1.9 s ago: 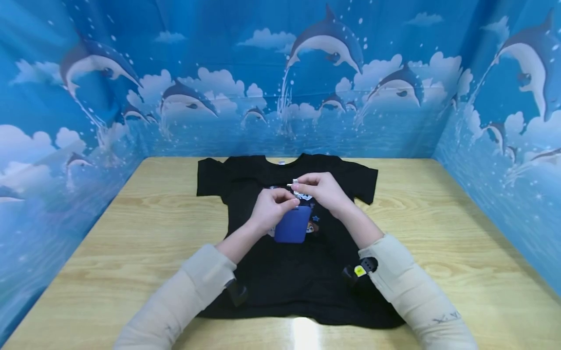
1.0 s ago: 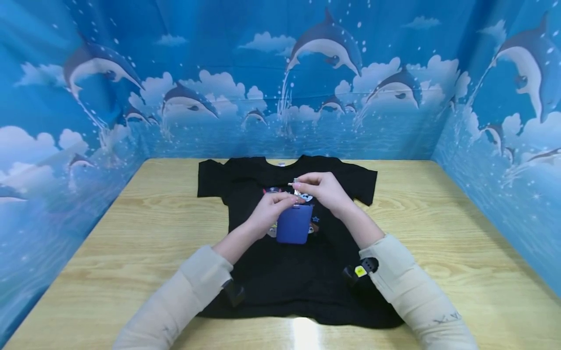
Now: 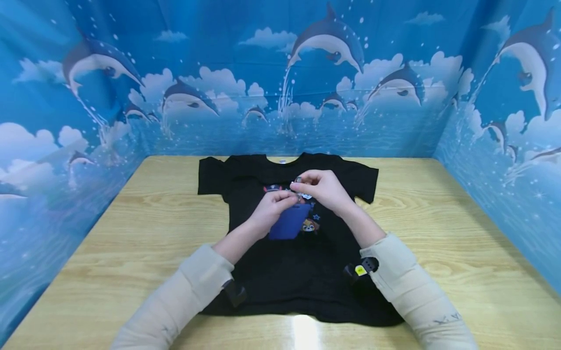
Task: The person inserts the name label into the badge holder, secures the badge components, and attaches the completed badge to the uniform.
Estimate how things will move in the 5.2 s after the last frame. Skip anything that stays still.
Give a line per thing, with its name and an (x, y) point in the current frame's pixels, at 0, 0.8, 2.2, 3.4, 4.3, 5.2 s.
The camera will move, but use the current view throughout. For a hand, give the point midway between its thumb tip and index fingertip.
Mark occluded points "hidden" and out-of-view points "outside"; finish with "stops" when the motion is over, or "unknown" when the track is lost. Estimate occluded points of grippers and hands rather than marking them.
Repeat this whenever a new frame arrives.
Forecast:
left hand: (299, 198) (299, 196) (292, 195) (291, 193) stops

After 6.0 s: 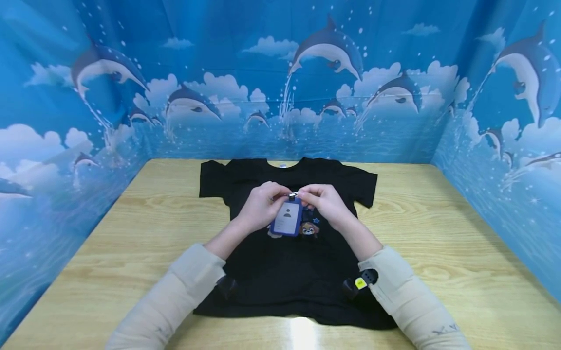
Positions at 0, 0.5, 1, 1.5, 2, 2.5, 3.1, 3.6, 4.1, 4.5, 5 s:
blue ID badge holder with metal clip: (287, 217) (287, 216) (287, 216) (286, 216) (286, 216) (287, 215) (287, 213) (287, 213) (291, 211) stops
left hand: (289, 196) (290, 199) (288, 200) (287, 194) (287, 189) (288, 181) (288, 176) (291, 178) (296, 179) stops
right hand: (297, 194) (297, 197) (296, 198) (296, 196) (296, 194) (303, 187) (337, 172) (336, 167) (323, 169) (318, 180) (320, 182)

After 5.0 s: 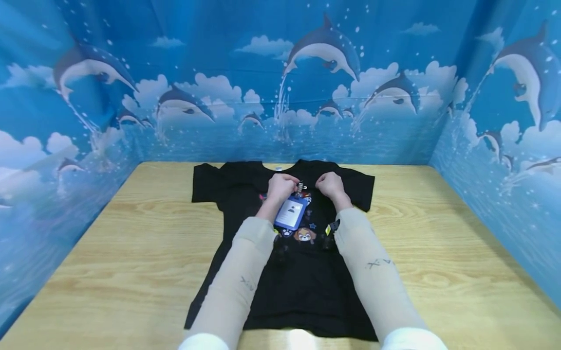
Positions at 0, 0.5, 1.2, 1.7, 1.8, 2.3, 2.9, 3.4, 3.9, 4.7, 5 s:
blue ID badge holder with metal clip: (290, 213) (294, 211) (297, 211) (306, 217) stops
left hand: (295, 184) (300, 184) (301, 184) (302, 185) (304, 186) (305, 188) stops

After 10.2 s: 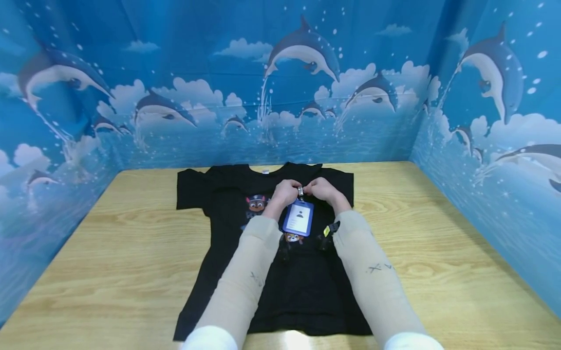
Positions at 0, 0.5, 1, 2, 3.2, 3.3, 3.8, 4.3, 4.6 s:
blue ID badge holder with metal clip: (298, 218) (298, 218) (298, 218) (300, 216) (309, 218) stops

